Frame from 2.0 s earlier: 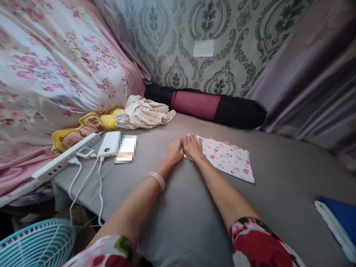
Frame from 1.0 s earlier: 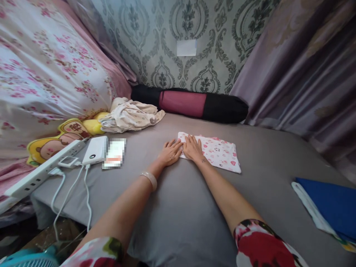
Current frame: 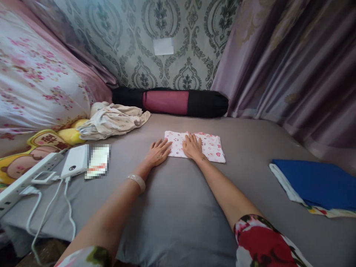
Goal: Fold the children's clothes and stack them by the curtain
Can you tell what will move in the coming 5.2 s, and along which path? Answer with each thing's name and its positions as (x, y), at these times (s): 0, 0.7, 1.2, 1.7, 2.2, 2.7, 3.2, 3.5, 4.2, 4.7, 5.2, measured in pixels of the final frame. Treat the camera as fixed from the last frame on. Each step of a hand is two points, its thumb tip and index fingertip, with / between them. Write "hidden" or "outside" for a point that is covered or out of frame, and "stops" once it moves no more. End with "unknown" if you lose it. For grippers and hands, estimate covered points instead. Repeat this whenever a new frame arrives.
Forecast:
white child's top with pink prints and pink collar: (195, 146) (195, 146) (195, 146) (195, 146) (195, 146) (195, 146) (195, 145) (195, 145) (198, 136) (195, 160) (194, 159)
left hand: (170, 150)/(172, 143) (170, 150)/(172, 143) (170, 150)/(172, 143) (170, 150)/(172, 142) (173, 146)/(173, 145) (176, 136)/(176, 136) (175, 136)/(176, 135) (175, 135)/(176, 133) (171, 127)/(172, 125) (164, 160)/(173, 158) (175, 154)/(178, 152)
right hand: (184, 141)/(186, 135) (195, 143)/(197, 136) (204, 143)/(208, 137) (205, 143)/(209, 137) (209, 142)/(212, 141) (214, 140)/(213, 136) (215, 141)/(213, 139) (216, 138)/(214, 136) (226, 135)/(220, 131) (225, 167)/(216, 165) (212, 158)/(205, 156)

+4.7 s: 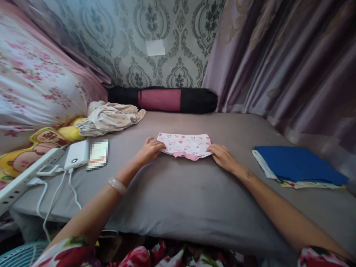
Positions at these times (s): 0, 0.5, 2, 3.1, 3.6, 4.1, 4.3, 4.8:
left hand: (159, 150)/(167, 149) (168, 145)/(171, 143) (169, 141)/(167, 137) (169, 144)/(167, 140) (164, 142)/(166, 141) (160, 143)/(163, 141) (159, 143)/(160, 140) (154, 143)/(156, 139)
right hand: (213, 154)/(205, 153) (202, 147)/(196, 146) (199, 141)/(201, 136) (200, 142)/(202, 137) (190, 142)/(191, 137) (186, 142)/(188, 136) (177, 141)/(180, 136) (173, 140)/(176, 135)

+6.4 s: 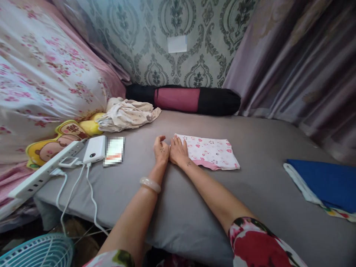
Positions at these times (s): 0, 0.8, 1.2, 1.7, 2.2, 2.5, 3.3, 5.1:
white child's top with pink prints and pink collar: (205, 152) (205, 152) (205, 152) (205, 152) (205, 152) (205, 152) (203, 153) (273, 154)
left hand: (162, 143)/(166, 137) (181, 149)/(185, 146) (187, 150)/(187, 146) (189, 154)/(187, 144) (188, 154)/(186, 144) (188, 154)/(185, 144) (174, 143)/(171, 141) unknown
right hand: (169, 146)/(171, 139) (188, 150)/(190, 142) (196, 149)/(197, 141) (196, 151)/(198, 144) (209, 150)/(212, 144) (212, 148)/(214, 143) (232, 148)/(232, 152) (311, 153)/(319, 157)

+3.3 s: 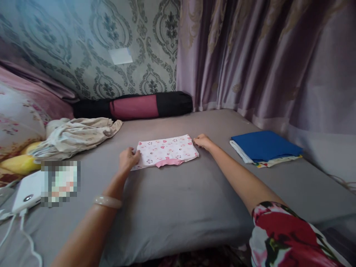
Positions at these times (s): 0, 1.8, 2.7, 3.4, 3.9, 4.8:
white child's top with pink prints and pink collar: (166, 151) (212, 136) (261, 141) (253, 145) stops
right hand: (192, 139)/(194, 143) (238, 128)/(241, 129) (295, 126)/(293, 125) (275, 136)/(275, 135) (261, 135)/(264, 131) (242, 140)/(245, 136)

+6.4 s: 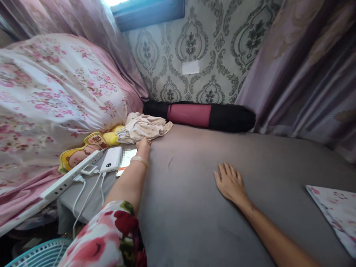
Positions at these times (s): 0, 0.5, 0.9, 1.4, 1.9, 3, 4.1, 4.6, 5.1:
cream long-sleeved child's shirt: (148, 127) (150, 125) (171, 131) (203, 148) (218, 154) (226, 167) (211, 149) (216, 141) (220, 135)
left hand: (147, 137)/(148, 136) (148, 128)/(148, 127) (184, 130)/(180, 129) (233, 158)/(233, 156) (203, 161)/(208, 160) (207, 154)/(208, 153) (196, 112)/(192, 114) unknown
right hand: (216, 173)/(219, 165) (217, 173)/(220, 165) (217, 173)/(219, 165) (223, 171)/(220, 158) (244, 157)/(248, 158) (250, 161)/(247, 159) (277, 123)/(268, 127) unknown

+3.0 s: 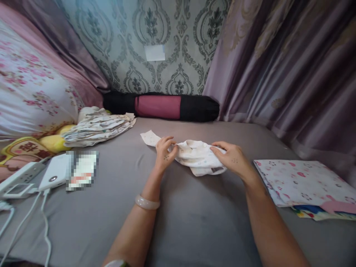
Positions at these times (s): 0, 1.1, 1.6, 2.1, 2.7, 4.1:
cream long-sleeved child's shirt: (195, 156) (174, 145) (183, 133) (187, 126) (185, 118) (185, 176)
left hand: (176, 146)/(177, 145) (149, 102)/(146, 105) unknown
right hand: (212, 148)/(210, 146) (223, 111)/(220, 115) unknown

